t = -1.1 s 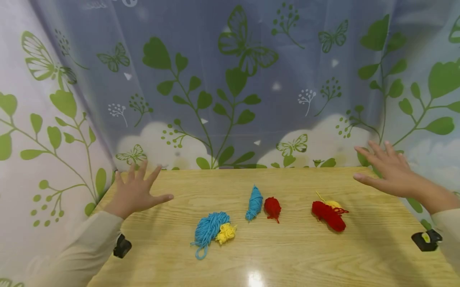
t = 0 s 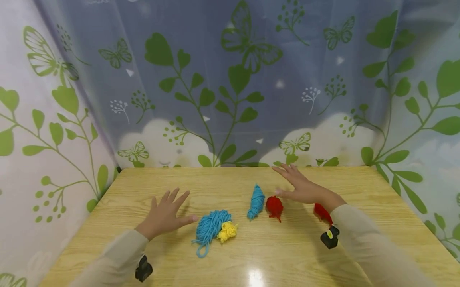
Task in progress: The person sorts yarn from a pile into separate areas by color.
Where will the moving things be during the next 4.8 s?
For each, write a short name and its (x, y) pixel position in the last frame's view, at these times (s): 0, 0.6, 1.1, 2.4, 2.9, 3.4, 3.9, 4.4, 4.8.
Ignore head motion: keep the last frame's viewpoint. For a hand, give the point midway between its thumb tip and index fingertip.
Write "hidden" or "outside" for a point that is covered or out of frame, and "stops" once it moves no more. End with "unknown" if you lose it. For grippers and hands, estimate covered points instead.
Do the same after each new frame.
large loose blue yarn bundle: (211, 226) (211, 226) (211, 226) (213, 223) (214, 222) (205, 208) (185, 191) (181, 193) (181, 193)
left hand: (194, 201) (207, 212) (212, 217) (212, 220) (210, 218) (200, 203) (181, 189) (178, 192) (177, 193)
right hand: (272, 177) (257, 190) (252, 195) stops

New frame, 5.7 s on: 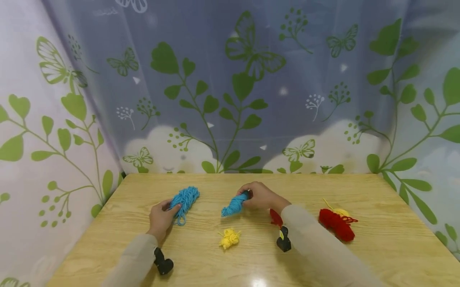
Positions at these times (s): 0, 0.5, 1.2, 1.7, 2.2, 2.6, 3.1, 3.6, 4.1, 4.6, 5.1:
small wound blue yarn skein: (235, 205) (217, 207) (193, 215) (190, 211) stops
right hand: (240, 198) (222, 199) (202, 204) (199, 200) (198, 199) (198, 199) (199, 199) (201, 195) (217, 192) (254, 190) (299, 198)

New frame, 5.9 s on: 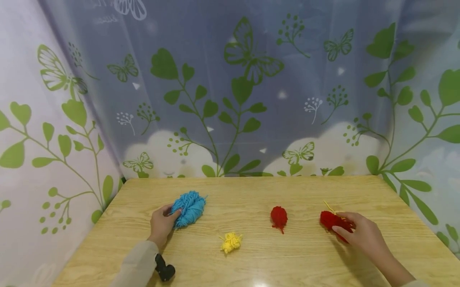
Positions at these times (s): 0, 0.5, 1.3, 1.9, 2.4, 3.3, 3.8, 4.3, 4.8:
long red yarn skein: (336, 225) (334, 227) (334, 227) (334, 227) (334, 228) (334, 228) (333, 228) (324, 217) (298, 207)
right hand: (329, 218) (330, 222) (331, 223) (331, 224) (331, 225) (331, 224) (331, 224) (321, 213) (296, 202)

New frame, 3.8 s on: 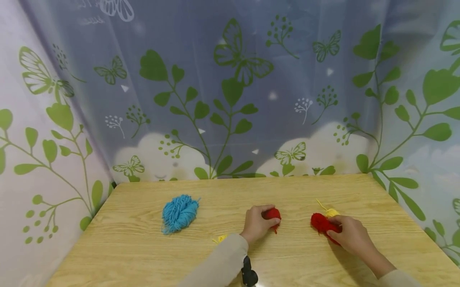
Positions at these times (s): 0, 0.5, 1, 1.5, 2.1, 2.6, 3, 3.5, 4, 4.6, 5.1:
long red yarn skein: (326, 226) (316, 216) (291, 207) (282, 209) stops
right hand: (323, 223) (313, 212) (289, 202) (280, 205) (279, 205) (284, 198) (298, 194) (320, 199) (325, 208) stops

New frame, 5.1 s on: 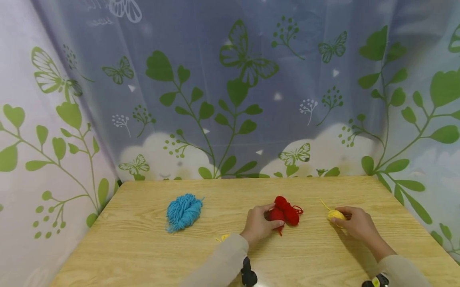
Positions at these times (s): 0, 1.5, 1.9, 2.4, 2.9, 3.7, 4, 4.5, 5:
smooth yellow yarn ball: (336, 216) (335, 216) (336, 216) (332, 214) (310, 208) (262, 226) (246, 240) (240, 247) (240, 247)
left hand: (277, 209) (232, 235) stops
right hand: (328, 210) (328, 211) (328, 211) (325, 209) (302, 203) (257, 221) (242, 235) (236, 244) (236, 243)

